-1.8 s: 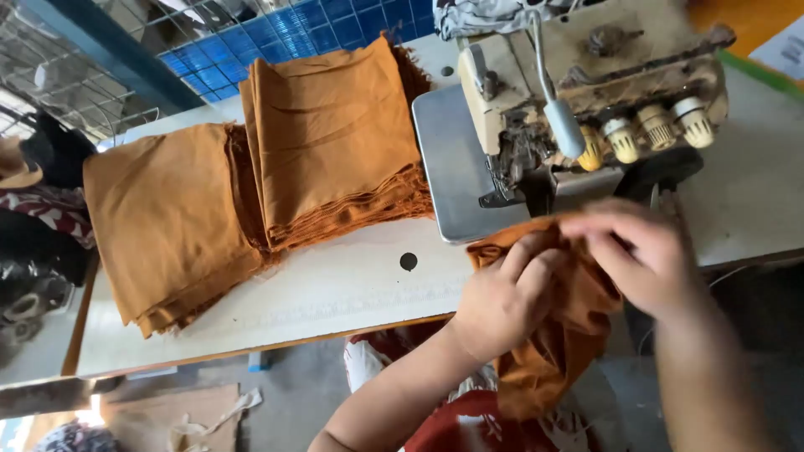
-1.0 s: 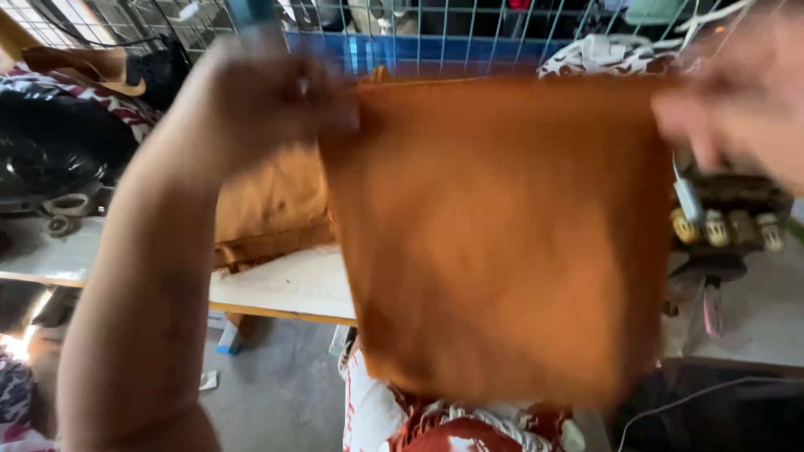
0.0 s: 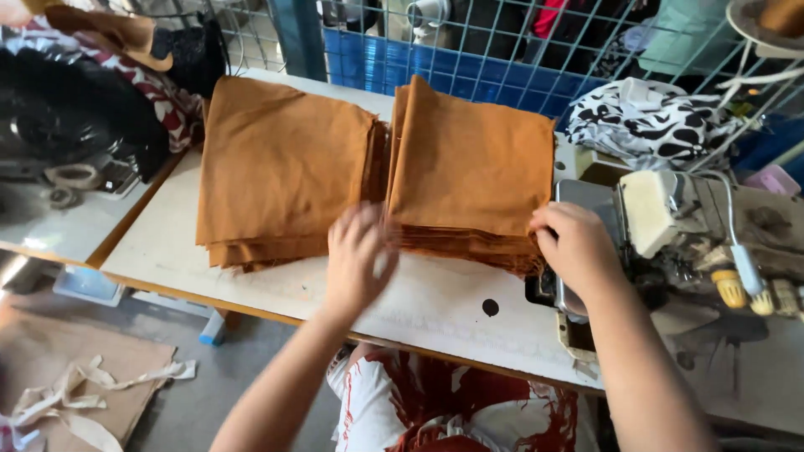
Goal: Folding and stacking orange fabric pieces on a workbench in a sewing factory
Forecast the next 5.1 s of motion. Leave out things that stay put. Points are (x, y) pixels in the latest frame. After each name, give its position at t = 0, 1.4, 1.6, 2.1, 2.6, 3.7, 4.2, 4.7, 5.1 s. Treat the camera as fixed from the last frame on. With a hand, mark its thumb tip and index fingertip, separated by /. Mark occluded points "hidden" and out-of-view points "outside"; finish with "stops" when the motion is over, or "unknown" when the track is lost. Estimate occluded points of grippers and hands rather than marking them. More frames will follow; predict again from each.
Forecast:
orange fabric piece: (284, 161) (284, 161) (284, 161) (289, 168) (424, 355) (419, 371) (517, 384) outside (507, 336)
left hand: (391, 250)/(393, 229) (349, 229)/(335, 224) (355, 237)/(337, 226) (292, 210)/(297, 206) (537, 417)/(523, 410) (356, 373)/(362, 354) (566, 451)/(549, 444) (455, 443)/(473, 422) (625, 297)/(611, 276)
right hand: (541, 230)/(533, 229) (528, 243)/(524, 237) (526, 248)/(523, 240) (525, 250)/(525, 238) (533, 429)/(527, 434) (426, 288)/(438, 277) (559, 446)/outside outside (609, 400)/(598, 402)

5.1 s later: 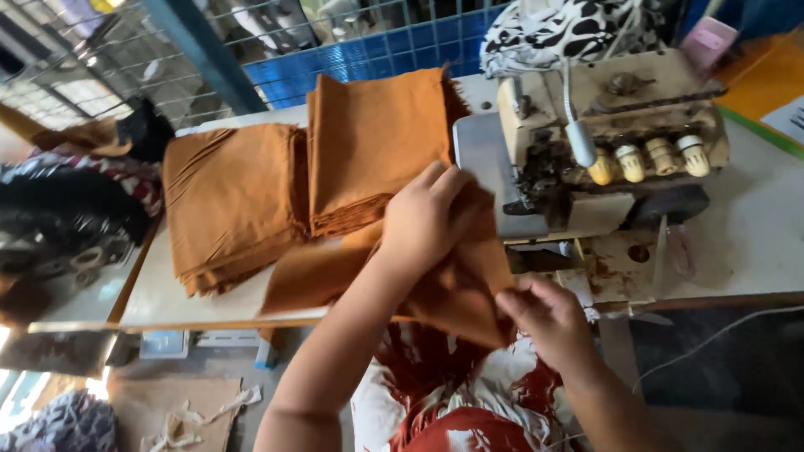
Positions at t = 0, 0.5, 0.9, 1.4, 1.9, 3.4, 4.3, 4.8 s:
orange fabric piece: (440, 276) (486, 245) (487, 247) (461, 217) (475, 232) (462, 259) (469, 288) (469, 249)
left hand: (484, 202)/(469, 188) (493, 163)/(485, 162) (498, 161)/(480, 159) (444, 145)/(443, 131) (439, 210)/(437, 213) (390, 250)/(388, 234) (407, 247)/(407, 264) (397, 203)/(402, 213)
right hand: (503, 302)/(501, 307) (553, 268)/(540, 269) (543, 280)/(549, 271) (539, 259)/(526, 248) (539, 289)/(548, 289) (528, 355)/(526, 335) (537, 382)/(537, 362) (539, 343)/(531, 326)

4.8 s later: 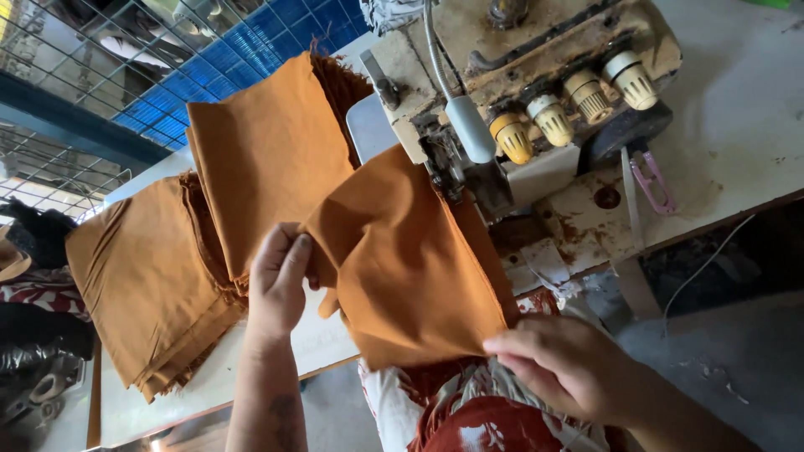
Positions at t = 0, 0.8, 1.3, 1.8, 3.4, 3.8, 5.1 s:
orange fabric piece: (408, 257) (367, 205) (372, 230) (500, 279) hidden (182, 101) (277, 165)
left hand: (302, 241)/(316, 248) (453, 256)/(423, 206) (402, 236)/(356, 207) (491, 287)/(477, 283) unknown
right hand: (505, 363)/(490, 348) (467, 301)/(444, 280) (467, 291)/(454, 246) (531, 232)/(511, 217) unknown

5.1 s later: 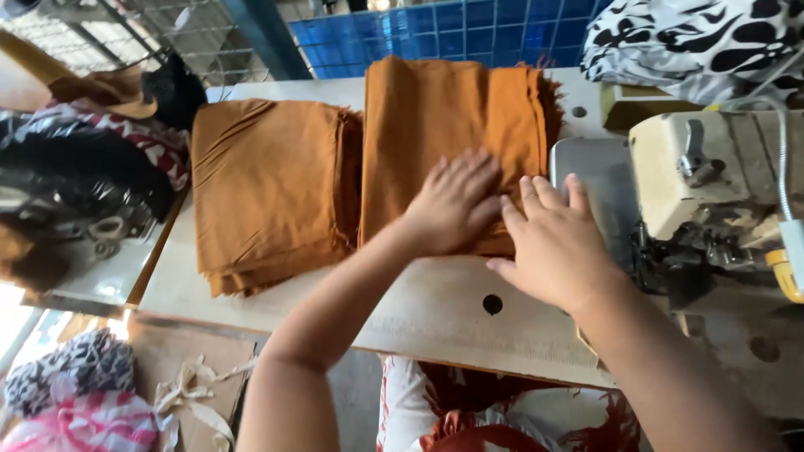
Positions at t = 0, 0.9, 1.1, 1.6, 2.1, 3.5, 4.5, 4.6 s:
orange fabric piece: (266, 182) (255, 201) (305, 315) outside outside outside (508, 368) (522, 325)
left hand: (495, 207)/(490, 160) (293, 228)/(293, 227) (353, 316)/(352, 320) outside outside outside (542, 267)/(499, 270) (578, 239)/(538, 242)
right hand: (490, 264)/(504, 198) (483, 262)/(491, 214) (467, 366)/(450, 340) outside outside/(463, 451) outside (574, 391)/(573, 384) (602, 370)/(599, 356)

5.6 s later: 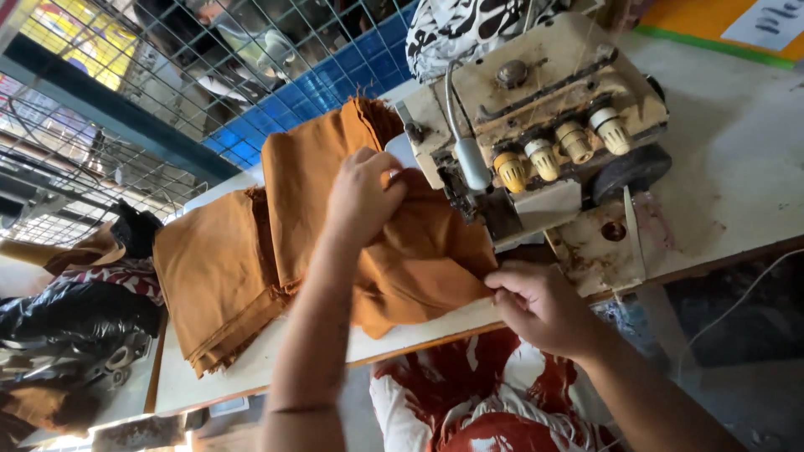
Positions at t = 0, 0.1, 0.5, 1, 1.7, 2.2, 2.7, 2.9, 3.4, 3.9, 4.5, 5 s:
orange fabric piece: (421, 257) (412, 261) (447, 284) (441, 270) (449, 302) (460, 332) (443, 299) (441, 291) (425, 274) (429, 248) (409, 252) (511, 313)
left hand: (403, 185)/(396, 176) (376, 206)/(375, 196) (461, 299)/(467, 264) (450, 252)/(434, 216) (378, 312)/(406, 284) (393, 299)/(441, 307) (396, 314)/(407, 273) (398, 316)/(400, 274) (314, 300)/(354, 282) (403, 277)/(387, 259) (438, 278)/(413, 257) (514, 305)/(499, 280)
right hand: (504, 293)/(485, 296) (491, 310)/(494, 304) (500, 386)/(502, 386) (479, 328)/(483, 327) (481, 378)/(504, 384) (519, 430)/(538, 431) (499, 399)/(516, 402) (497, 387)/(507, 388) (496, 353)/(507, 359) (492, 315)/(485, 314) (481, 311)/(471, 276) (528, 256)/(508, 255)

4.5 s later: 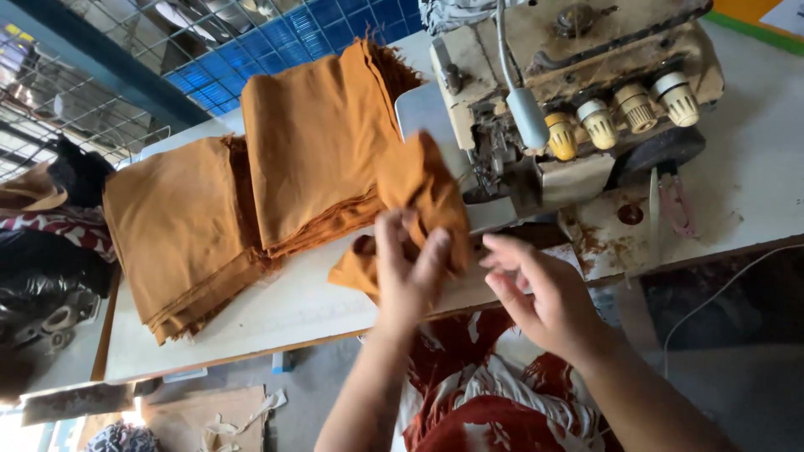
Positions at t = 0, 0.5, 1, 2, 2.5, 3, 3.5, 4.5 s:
orange fabric piece: (415, 213) (531, 273) (524, 309) (317, 137) (326, 131) (332, 127) stops
orange fabric piece: (178, 226) (178, 226) (178, 226) (178, 226) (178, 226) (178, 226) (178, 226) (330, 317)
left hand: (447, 243)/(422, 218) (525, 275)/(511, 249) (421, 383)/(408, 388) (56, 153)/(23, 173) (127, 106)/(126, 106) (254, 232)/(251, 224) (237, 253)/(233, 246) (412, 354)/(375, 362)
right hand: (493, 279)/(486, 242) (551, 225)/(528, 223) (597, 290)/(569, 282) outside outside (391, 149)/(386, 151) (392, 172)/(379, 162) (420, 357)/(415, 348)

